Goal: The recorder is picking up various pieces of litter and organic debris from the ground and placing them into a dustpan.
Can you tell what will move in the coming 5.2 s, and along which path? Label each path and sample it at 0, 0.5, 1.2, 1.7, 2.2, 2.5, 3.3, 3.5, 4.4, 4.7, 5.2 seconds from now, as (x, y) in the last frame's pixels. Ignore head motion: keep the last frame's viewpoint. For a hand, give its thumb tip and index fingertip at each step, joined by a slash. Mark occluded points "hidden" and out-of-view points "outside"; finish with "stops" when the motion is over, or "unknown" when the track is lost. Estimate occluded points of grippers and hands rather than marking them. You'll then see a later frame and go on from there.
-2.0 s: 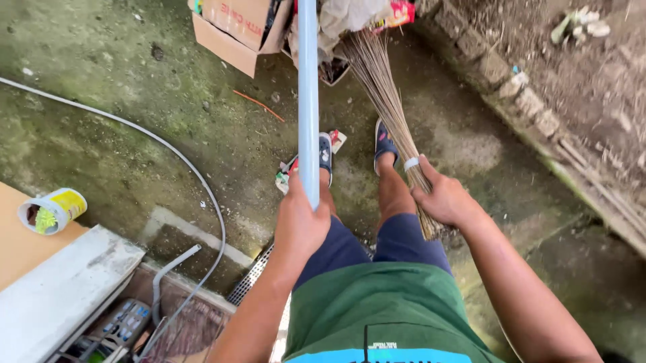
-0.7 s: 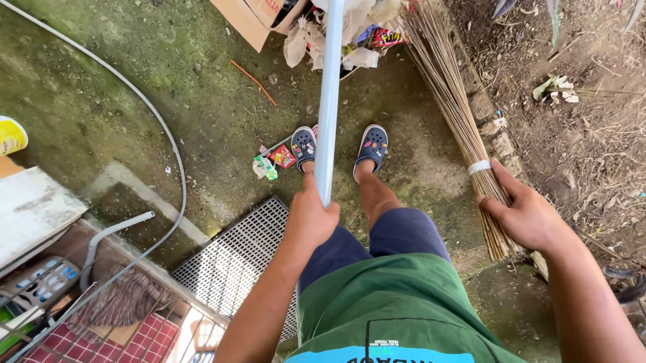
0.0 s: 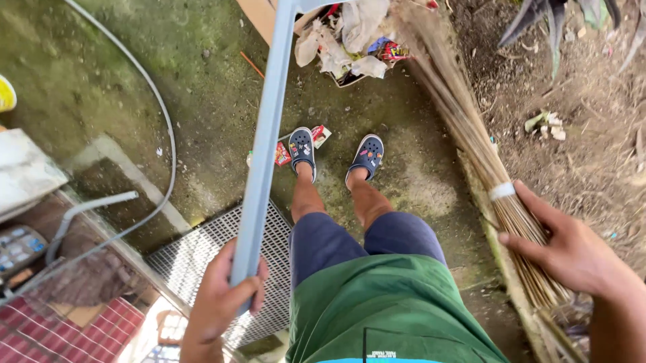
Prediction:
light blue long-handled dustpan: (277, 76) (145, 160) (183, 213) (183, 211) (179, 217) (178, 216) (174, 224) (173, 225) (178, 224) (180, 227) (167, 235)
stick broom: (479, 151) (310, 136) (278, 207) (301, 202) (229, 239) (233, 240) (227, 239) (235, 235) (229, 234) (222, 229) (226, 245)
green and white wrapper: (256, 162) (256, 162) (256, 162) (256, 162) (227, 177) (228, 177) (227, 174) (229, 172) (226, 170) (227, 171) hidden
small red snack wrapper: (283, 153) (283, 153) (283, 153) (283, 153) (243, 176) (237, 181) (234, 183) (234, 182) hidden hidden hidden
red and white Choco Pie wrapper: (320, 135) (320, 135) (320, 135) (320, 135) (210, 176) (207, 176) hidden hidden (212, 198) (214, 199) (199, 197)
thin orange stick: (252, 66) (252, 66) (252, 66) (252, 66) hidden hidden hidden hidden (226, 169) (229, 171) hidden
gray plastic straw: (280, 147) (280, 147) (280, 147) (280, 147) hidden hidden hidden hidden (255, 184) (256, 174) (257, 155)
left hand: (256, 281)/(258, 245) (185, 294)/(186, 273) (184, 251)/(190, 255) (181, 237)/(187, 238) (180, 230)/(185, 230) (176, 231)/(182, 230) (172, 234)/(178, 235) (171, 234)/(177, 234) (174, 240)/(181, 241) (175, 241)/(180, 242) (176, 286)/(183, 279)
right hand: (502, 237)/(519, 187) (344, 177)/(342, 138) (301, 247)/(303, 218) (294, 230)/(307, 218) (233, 278)/(247, 256) (248, 281)/(256, 254) (249, 281)/(251, 251) (256, 283)/(261, 250) (239, 280)/(254, 249) (227, 266)/(240, 234) (257, 305)/(260, 267)

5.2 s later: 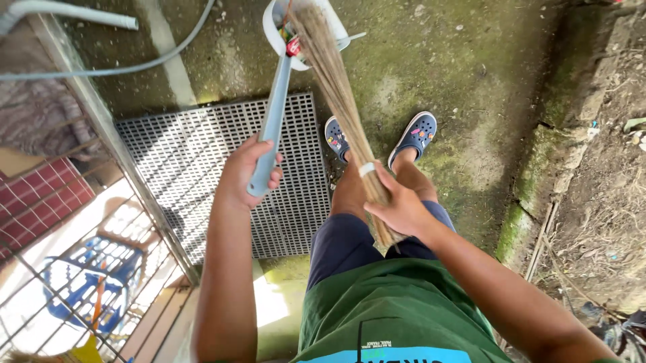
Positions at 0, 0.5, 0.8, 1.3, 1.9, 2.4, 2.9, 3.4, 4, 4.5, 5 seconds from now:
light blue long-handled dustpan: (287, 58) outside outside outside outside outside outside outside outside outside outside
stick broom: (345, 116) (572, 89) (636, 55) outside outside outside outside outside outside outside outside
red and white Choco Pie wrapper: (293, 46) (402, 9) outside outside outside outside hidden hidden hidden hidden hidden
left hand: (270, 143)/(275, 138) (600, 99)/(565, 35) (606, 80)/(615, 20) outside outside outside (578, 239)/(528, 164) (192, 149)/(212, 139) outside outside outside
right hand: (367, 209)/(378, 163) (537, 203)/(586, 154) (610, 139)/outside outside outside outside outside outside/(426, 10) outside outside outside

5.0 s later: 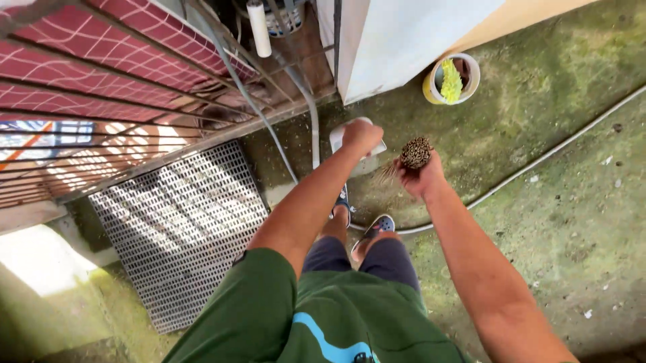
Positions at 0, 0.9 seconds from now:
light blue long-handled dustpan: (348, 139) (352, 115)
stick broom: (406, 161) (375, 101)
left hand: (375, 129)/(372, 143) (359, 125)/(347, 118)
right hand: (424, 147)/(404, 150) (411, 79)/(409, 90)

